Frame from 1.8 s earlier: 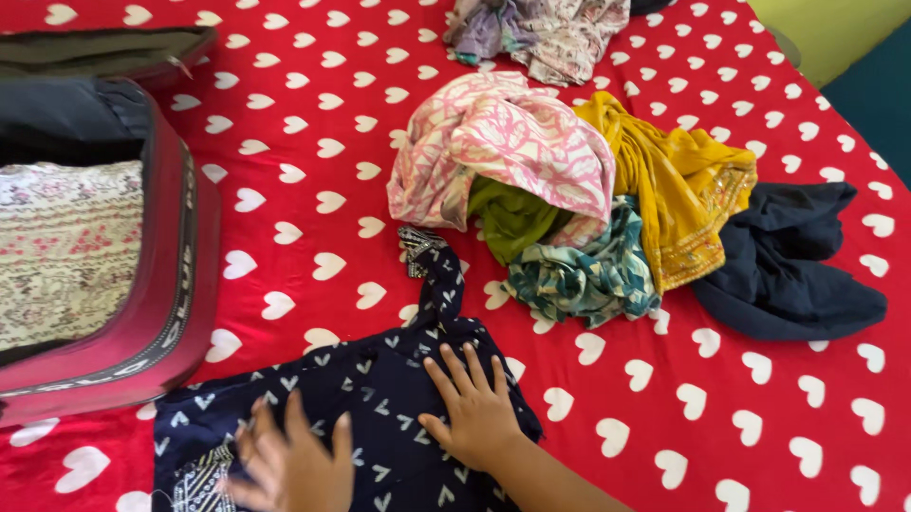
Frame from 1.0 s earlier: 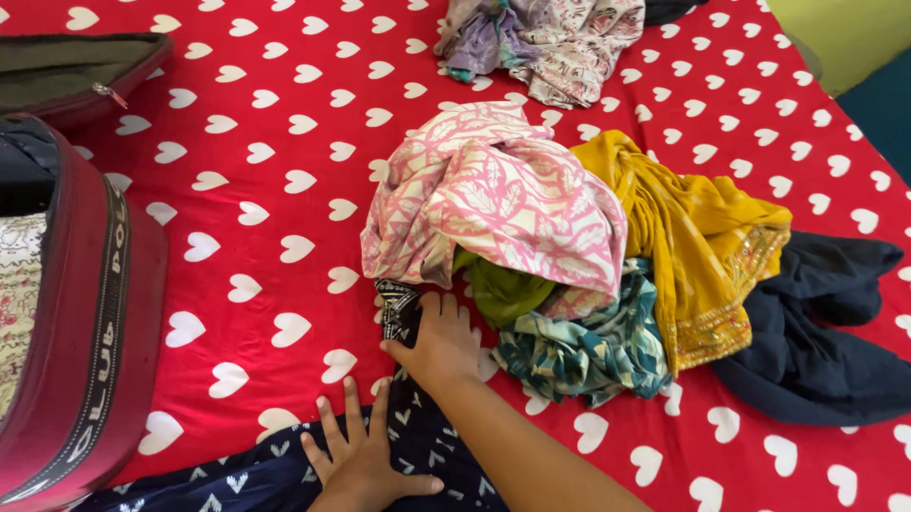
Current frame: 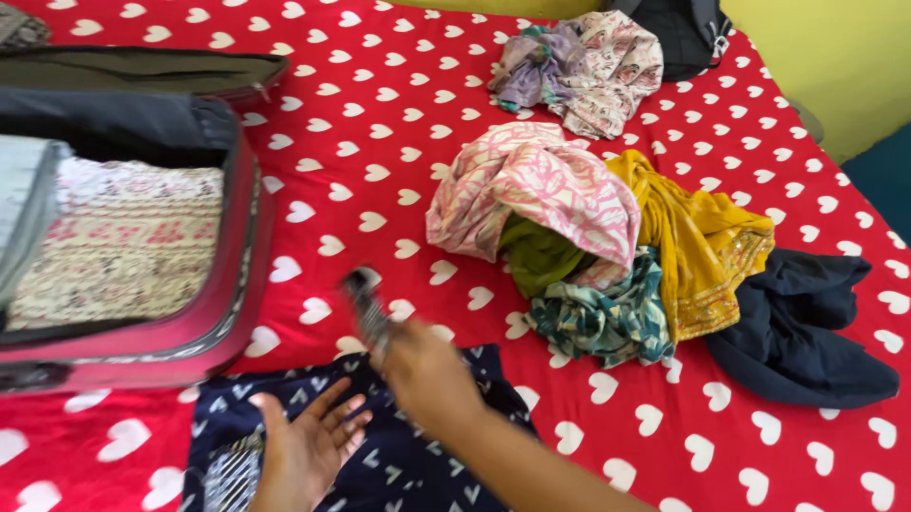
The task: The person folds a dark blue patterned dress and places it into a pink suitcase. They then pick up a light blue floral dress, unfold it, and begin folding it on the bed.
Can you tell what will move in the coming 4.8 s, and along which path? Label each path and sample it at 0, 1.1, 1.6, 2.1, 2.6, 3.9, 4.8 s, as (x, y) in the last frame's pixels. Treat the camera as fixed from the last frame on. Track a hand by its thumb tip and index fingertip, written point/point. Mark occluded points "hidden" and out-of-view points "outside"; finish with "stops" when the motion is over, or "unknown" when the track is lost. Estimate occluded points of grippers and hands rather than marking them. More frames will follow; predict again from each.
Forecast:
dark blue patterned dress: (373, 448) (340, 462) (351, 455) (364, 462) (357, 451) (297, 454) (271, 468)
left hand: (264, 391)/(351, 383) (236, 480)/(223, 434) (352, 483)/(331, 429) (365, 489)/(335, 426) (474, 454)/(443, 401) (313, 444)/(322, 444) (253, 440)/(206, 427)
right hand: (382, 364)/(379, 345) (469, 433)/(454, 417) (358, 477)/(372, 413) (475, 429)/(503, 383) (486, 426)/(520, 419) outside/(326, 473) (272, 491)/(259, 481)

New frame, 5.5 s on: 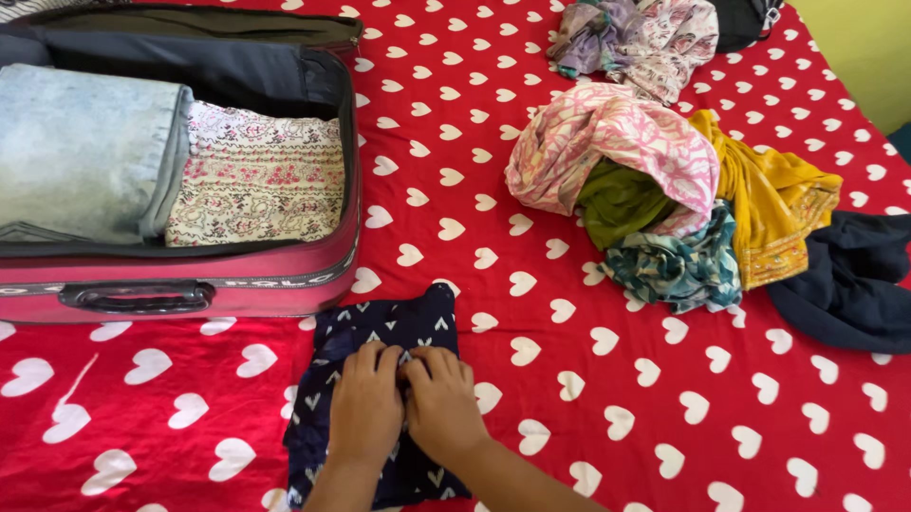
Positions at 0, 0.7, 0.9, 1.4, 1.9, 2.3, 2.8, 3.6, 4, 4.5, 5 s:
dark blue patterned dress: (384, 391) (396, 383) (391, 386) (392, 380) (393, 387) (394, 386) (389, 398) (394, 406) (388, 400) (397, 399) (386, 326)
left hand: (394, 378)/(396, 350) (321, 345)/(322, 335) (323, 333)/(328, 334) (317, 331)/(323, 346) (420, 381)/(352, 336) (420, 388)/(343, 341) (335, 386)/(309, 388) (378, 416)/(348, 368) (366, 402)/(278, 393) (359, 401)/(354, 388) (334, 310)/(323, 275)
right hand: (410, 394)/(403, 370) (393, 313)/(386, 301) (358, 339)/(357, 325) (399, 315)/(423, 323) (439, 337)/(450, 332) (467, 316)/(472, 289) (369, 326)/(379, 316) (395, 392)/(393, 330) (419, 363)/(478, 324) (430, 377)/(427, 368) (428, 278)/(424, 260)

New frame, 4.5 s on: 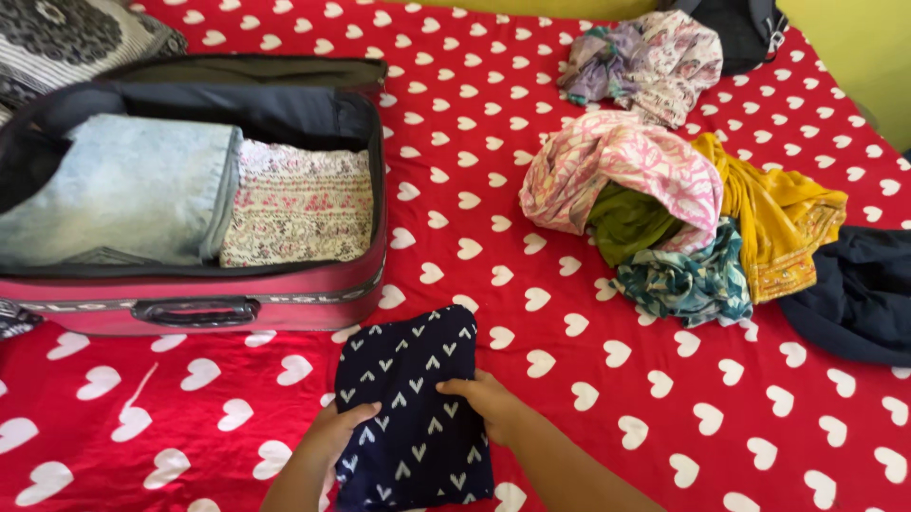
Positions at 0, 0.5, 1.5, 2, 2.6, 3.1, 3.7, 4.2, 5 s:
dark blue patterned dress: (411, 408) (398, 336) (345, 205) (335, 231) (335, 228) (333, 232) (333, 258) (327, 242) (296, 202)
left hand: (377, 408)/(373, 398) (355, 322)/(347, 292) (291, 187)/(258, 165) (281, 213)/(274, 171) (306, 289)/(321, 198) (304, 293)/(318, 206) (330, 212)/(309, 178) (323, 236)/(295, 193) (395, 273)/(382, 190)
right hand: (441, 387)/(440, 380) (438, 295)/(436, 279) (368, 173)/(405, 168) (366, 223)/(366, 186) (340, 301)/(337, 209) (347, 307)/(340, 219) (326, 202)/(356, 173) (339, 249)/(371, 211) (424, 268)/(437, 211)

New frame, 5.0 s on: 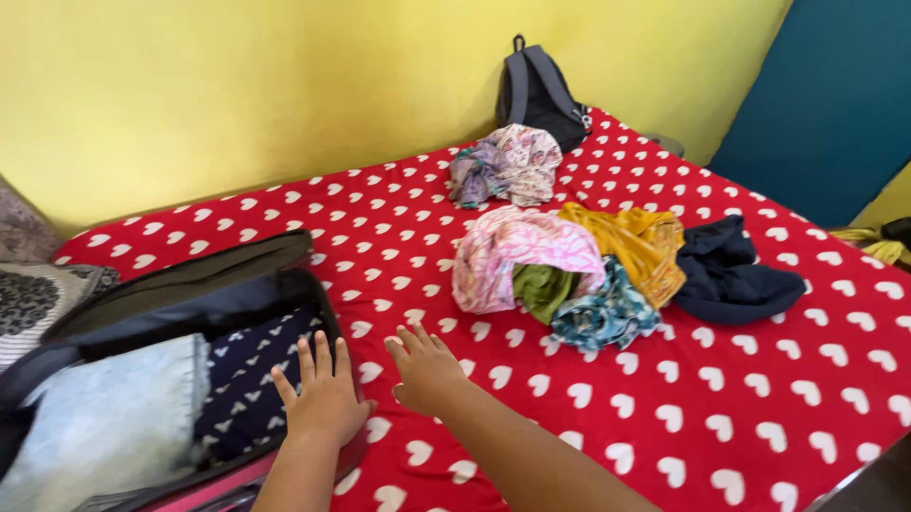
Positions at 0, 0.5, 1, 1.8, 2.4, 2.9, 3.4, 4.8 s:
light blue floral dress: (605, 316) (605, 316) (605, 316) (605, 316) (607, 307) (620, 323) (560, 279) (445, 363)
left hand: (372, 409)/(337, 341) (479, 396)/(445, 327) (531, 365)/(506, 299) (600, 344)/(567, 288) (610, 347)/(570, 301) (554, 322)/(541, 295) (498, 238)/(490, 226) (285, 282)/(320, 251)
right hand: (396, 393)/(390, 338) (491, 368)/(489, 315) (541, 349)/(534, 296) (612, 342)/(583, 304) (603, 338)/(585, 332) (544, 314)/(529, 315) (552, 337)/(546, 315) (453, 383)/(408, 342)

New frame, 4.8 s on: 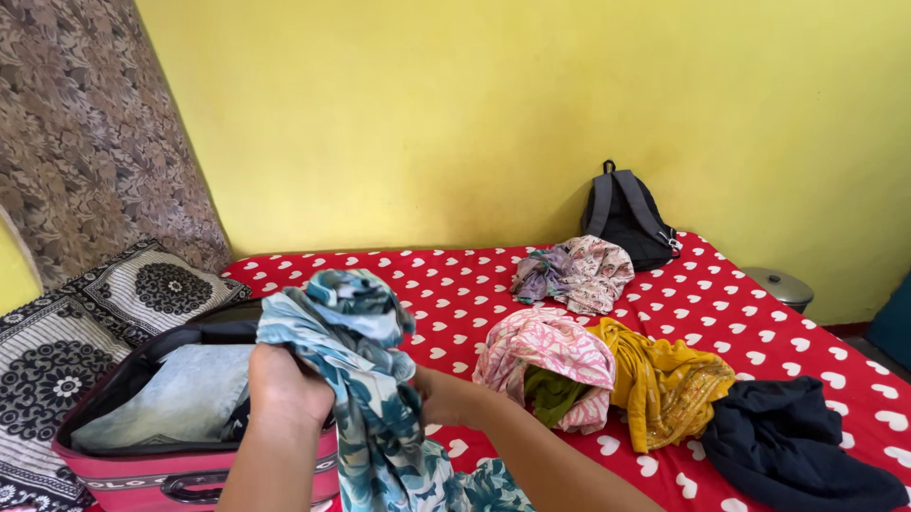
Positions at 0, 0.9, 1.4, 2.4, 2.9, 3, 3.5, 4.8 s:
light blue floral dress: (373, 398) (450, 410) (462, 387) (568, 355) (584, 392) (575, 409) (546, 387) (554, 325)
left hand: (281, 306)/(310, 292) (408, 384)/(375, 342) (445, 365)/(426, 361) (521, 407)/(506, 385) (487, 373)/(472, 376) (526, 352)/(513, 345) (475, 408)/(457, 399) (494, 353)/(491, 359)
right hand: (402, 431)/(382, 386) (434, 298)/(423, 313) (471, 256)/(465, 269) (567, 220)/(575, 245) (606, 312)/(599, 298) (572, 356)/(544, 297) (544, 316)/(534, 308) (598, 195)/(558, 216)

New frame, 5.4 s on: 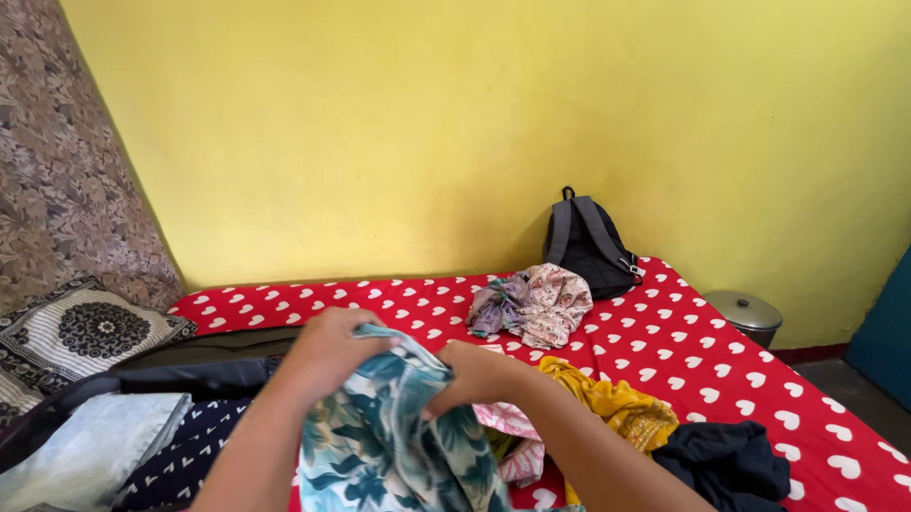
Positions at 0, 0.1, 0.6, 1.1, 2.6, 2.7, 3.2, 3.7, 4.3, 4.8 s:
light blue floral dress: (391, 434) (396, 424) (398, 364) (399, 315) (435, 323) (430, 314) (445, 316) (436, 309) (347, 366) (364, 368)
left hand: (394, 343)/(385, 339) (373, 341)/(364, 329) (287, 287)/(273, 267) (248, 208)/(263, 200) (367, 243)/(369, 244) (371, 212)/(382, 217) (390, 306)/(405, 298) (401, 303)/(429, 311) (285, 259)/(355, 280) (278, 255)/(325, 259)
right hand: (430, 414)/(428, 394) (449, 399)/(453, 380) (492, 249)/(513, 245) (542, 139)/(527, 136) (446, 181)/(434, 172) (441, 168)/(427, 158) (444, 218)/(444, 179) (467, 151)/(488, 112) (350, 289)/(366, 292) (370, 257)/(350, 287)

